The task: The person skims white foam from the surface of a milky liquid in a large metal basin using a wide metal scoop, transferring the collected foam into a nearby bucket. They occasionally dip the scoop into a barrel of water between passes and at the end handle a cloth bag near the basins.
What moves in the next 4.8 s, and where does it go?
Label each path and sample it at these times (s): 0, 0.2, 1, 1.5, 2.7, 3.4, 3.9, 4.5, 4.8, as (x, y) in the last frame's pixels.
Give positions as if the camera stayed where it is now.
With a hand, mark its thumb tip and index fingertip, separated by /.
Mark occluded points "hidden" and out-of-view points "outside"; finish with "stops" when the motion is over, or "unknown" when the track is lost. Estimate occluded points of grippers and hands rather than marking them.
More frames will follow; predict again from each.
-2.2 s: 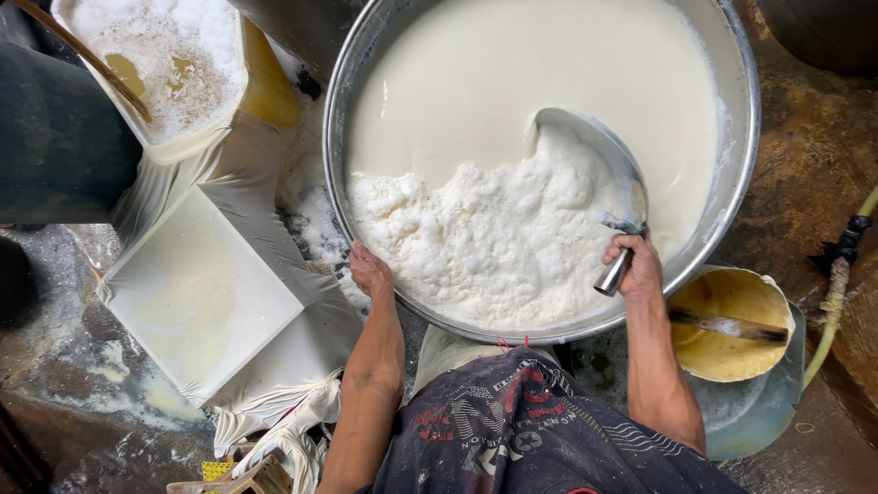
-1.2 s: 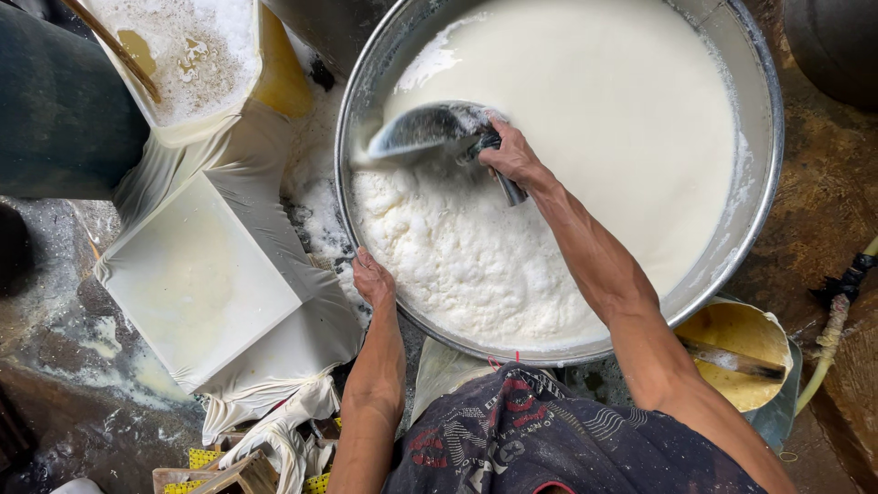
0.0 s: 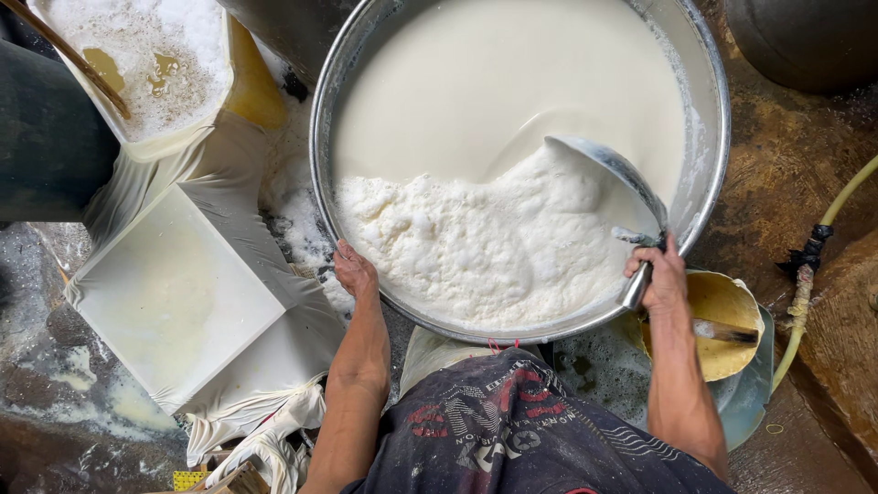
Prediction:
wide metal scoop with tube handle: (620, 185) (594, 170) (431, 70) (465, 138) (593, 156) (448, 51) (456, 127) (568, 160) (588, 205)
right hand: (636, 250)/(666, 224) (604, 240)/(613, 221) (471, 119)/(476, 86) (511, 161)/(505, 113) (601, 226)/(599, 226) (487, 110)/(493, 88) (493, 146)/(493, 100) (583, 187)/(607, 148) (588, 225)/(623, 189)

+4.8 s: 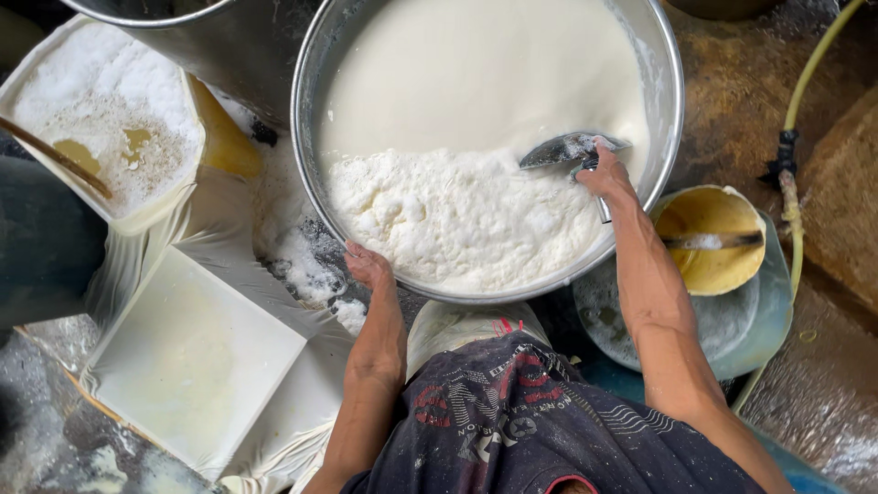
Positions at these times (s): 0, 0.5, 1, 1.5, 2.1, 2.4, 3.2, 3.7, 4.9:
wide metal scoop with tube handle: (569, 152) (532, 222) (648, 297) outside outside outside outside (704, 339) (478, 63)
left hand: (347, 238)/(353, 250) (351, 231)/(360, 239) (444, 290)/(429, 291) (656, 419)/(653, 387) (678, 463)/(694, 434) (689, 474)/(700, 440) (391, 279)/(396, 295) (322, 218)/(349, 225) (340, 237)/(357, 241)
right hand: (574, 170)/(597, 129) (544, 243)/(565, 203) (655, 413)/(652, 379) outside outside outside outside (664, 415)/(644, 414) (464, 121)/(466, 123)

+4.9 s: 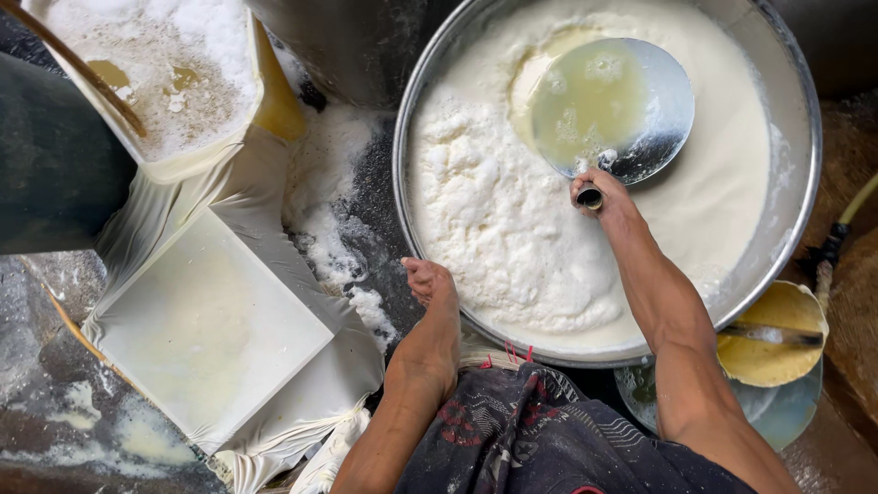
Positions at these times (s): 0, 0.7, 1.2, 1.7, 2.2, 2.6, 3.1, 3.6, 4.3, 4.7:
wide metal scoop with tube handle: (610, 114) outside outside outside outside outside (746, 378) (598, 158) (622, 129) (794, 163)
left hand: (403, 256)/(416, 260) (396, 223)/(411, 232) (509, 322)/(496, 336) (561, 339)/(546, 336) (531, 329)/(506, 315) (425, 275)/(434, 280) (395, 229)/(422, 239) (400, 240)/(418, 251) (399, 243)/(411, 253) (399, 243)/(419, 250)
right hand: (573, 170)/(575, 172) (799, 397)/(810, 395) outside outside outside outside (692, 433)/(672, 430) (572, 226)/(564, 233) (599, 194)/(599, 203) (775, 258)/(817, 236)

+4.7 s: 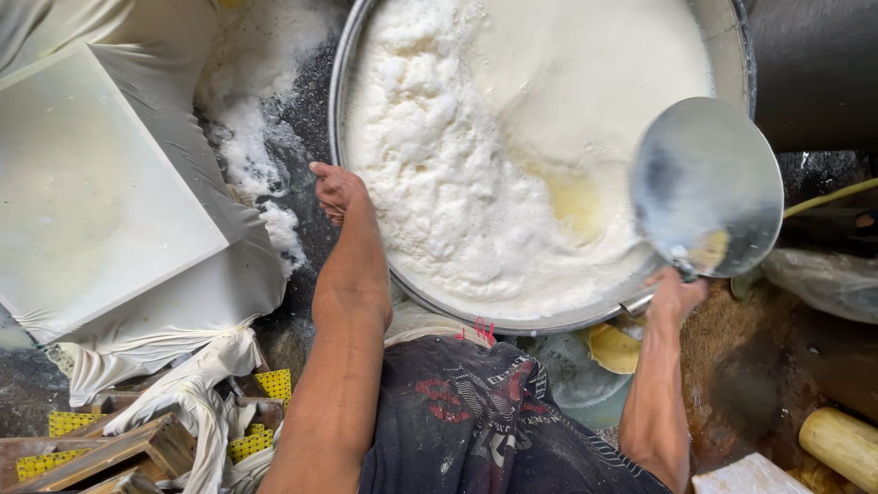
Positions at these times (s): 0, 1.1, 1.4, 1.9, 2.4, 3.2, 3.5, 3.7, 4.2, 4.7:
wide metal scoop with tube handle: (707, 189) (501, 29) (450, 91) (564, 151) (632, 217) (524, 74) (437, 82) (459, 130) (575, 177) (616, 230)
left hand: (311, 160)/(335, 176) (304, 169)/(322, 181) (300, 167)/(319, 181) (296, 162)/(307, 186) (294, 161)/(307, 184) (299, 167)/(315, 183) (296, 167)/(317, 189) (295, 166)/(318, 188) (293, 159)/(305, 186) (288, 157)/(306, 179)
right hand: (663, 272)/(700, 261) (521, 96)/(530, 60) (507, 125)/(523, 65) (601, 200)/(625, 157) (633, 289)/(661, 267) (529, 154)/(531, 147) (499, 142)/(513, 100) (511, 166)/(518, 115) (606, 228)/(633, 183) (611, 304)/(638, 285)

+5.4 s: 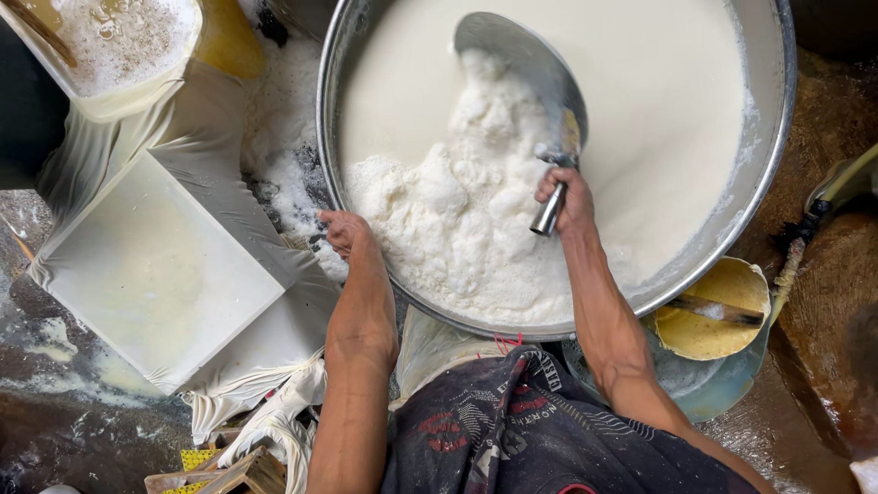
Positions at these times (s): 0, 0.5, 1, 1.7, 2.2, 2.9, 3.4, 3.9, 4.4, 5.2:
wide metal scoop with tube handle: (535, 75) (426, 99) (531, 149) (651, 198) (572, 121) (434, 129) (560, 123) (659, 156) (600, 191) (509, 260)
left hand: (316, 209)/(337, 226) (315, 212)/(335, 232) (312, 211)/(331, 228) (311, 205)/(331, 224) (314, 205)/(333, 224) (313, 211)/(335, 228) (309, 209)/(328, 227) (306, 200)/(335, 220) (320, 186)/(348, 193) (340, 178)/(352, 179)
right hand: (557, 167)/(556, 166) (495, 139)/(500, 85) (589, 186)/(586, 128) (669, 283)/(701, 248) (585, 213)/(582, 211) (500, 155)/(493, 96) (618, 160)/(613, 96) (683, 221)/(731, 172) (594, 261)/(641, 233) (540, 311)/(567, 258)

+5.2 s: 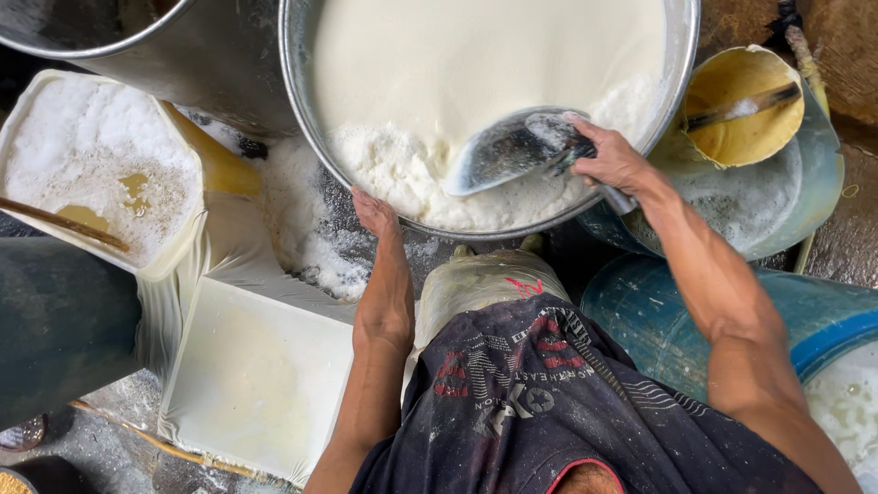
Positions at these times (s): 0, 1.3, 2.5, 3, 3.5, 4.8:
wide metal scoop with tube handle: (521, 150) (529, 76) (554, 180) (652, 136) outside outside
left hand: (353, 185)/(364, 189) (354, 229)/(380, 230) (341, 245)/(363, 247) (341, 189)/(365, 194) (355, 172)/(363, 183) (351, 173)/(356, 185)
right hand: (575, 172)/(568, 114) (598, 126)/(612, 62) (610, 194)/(603, 138) (710, 137)/(694, 77) outside outside

